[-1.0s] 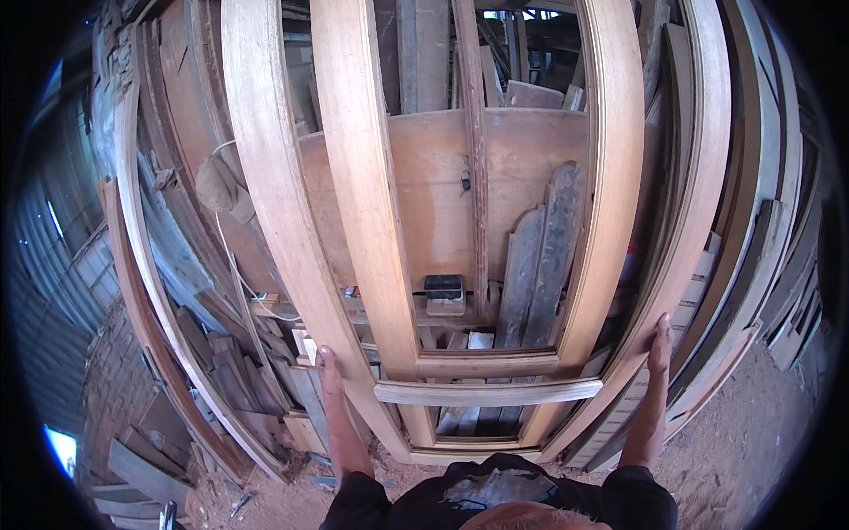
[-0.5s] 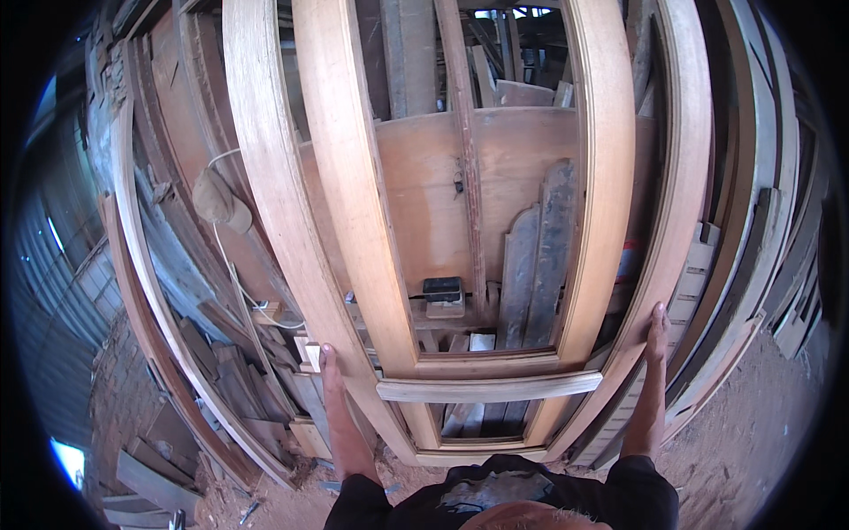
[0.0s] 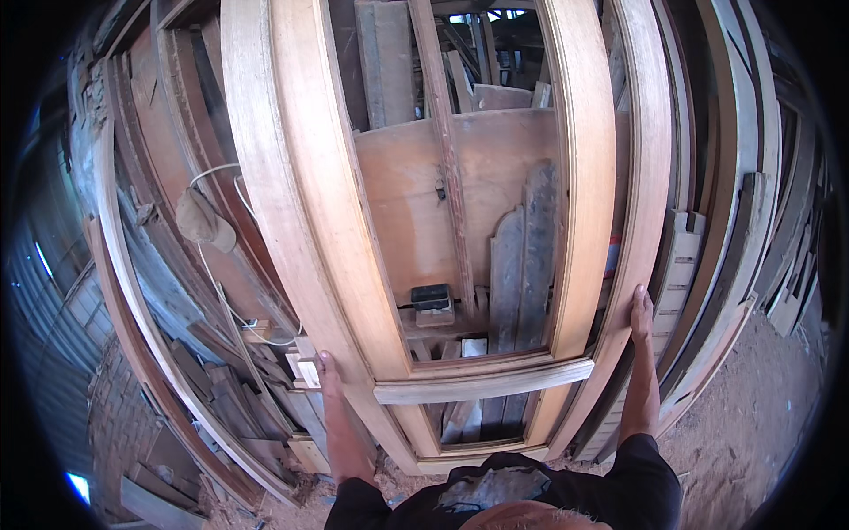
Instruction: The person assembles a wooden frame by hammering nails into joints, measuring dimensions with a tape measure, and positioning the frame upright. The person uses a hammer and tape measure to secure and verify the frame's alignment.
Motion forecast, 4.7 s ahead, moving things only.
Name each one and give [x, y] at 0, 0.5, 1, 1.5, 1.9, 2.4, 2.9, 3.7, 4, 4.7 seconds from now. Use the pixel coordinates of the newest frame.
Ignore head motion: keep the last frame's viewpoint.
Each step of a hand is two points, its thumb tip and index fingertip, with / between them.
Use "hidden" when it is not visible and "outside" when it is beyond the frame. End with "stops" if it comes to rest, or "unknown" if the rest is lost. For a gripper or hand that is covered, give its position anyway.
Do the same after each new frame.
large wooden frame with pale cross brace: [484, 386] [485, 387] [498, 377] [474, 370] [484, 373] [496, 378] [490, 386] [491, 387] [481, 391] [489, 389]
left hand: [319, 353]/[319, 350] [308, 340]/[311, 337] [297, 340]/[301, 342] [291, 350]/[289, 353] [304, 348]/[288, 345] [304, 333]/[297, 332] [298, 345]/[296, 340] [316, 331]/[323, 344] stops
right hand: [638, 287]/[633, 287] [638, 289]/[646, 283] [643, 282]/[648, 280] [660, 273]/[661, 272] [657, 281]/[666, 274] [641, 280]/[643, 287] [642, 288]/[638, 294] [642, 284]/[641, 284] stops

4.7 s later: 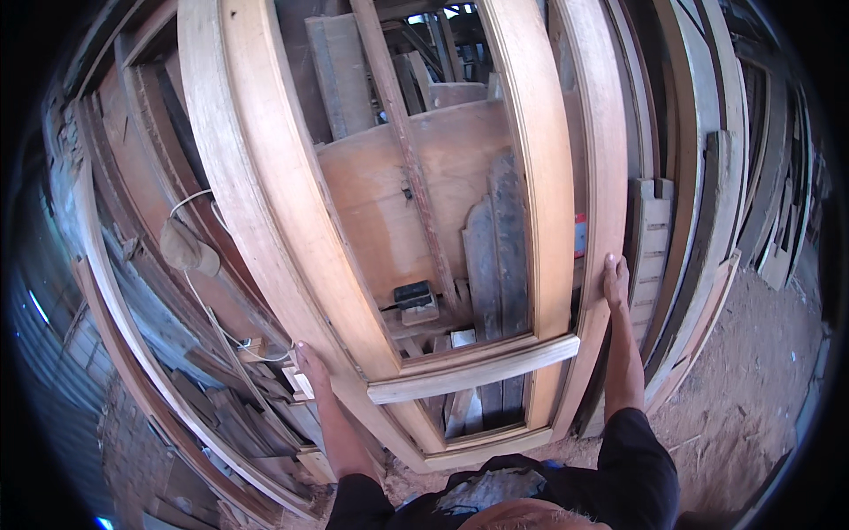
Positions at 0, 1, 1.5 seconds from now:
left hand: [299, 343]/[310, 352] [448, 412]/[432, 386] [572, 468]/[564, 454]
right hand: [609, 254]/[610, 252] [569, 478]/[572, 482] [562, 491]/[553, 490]

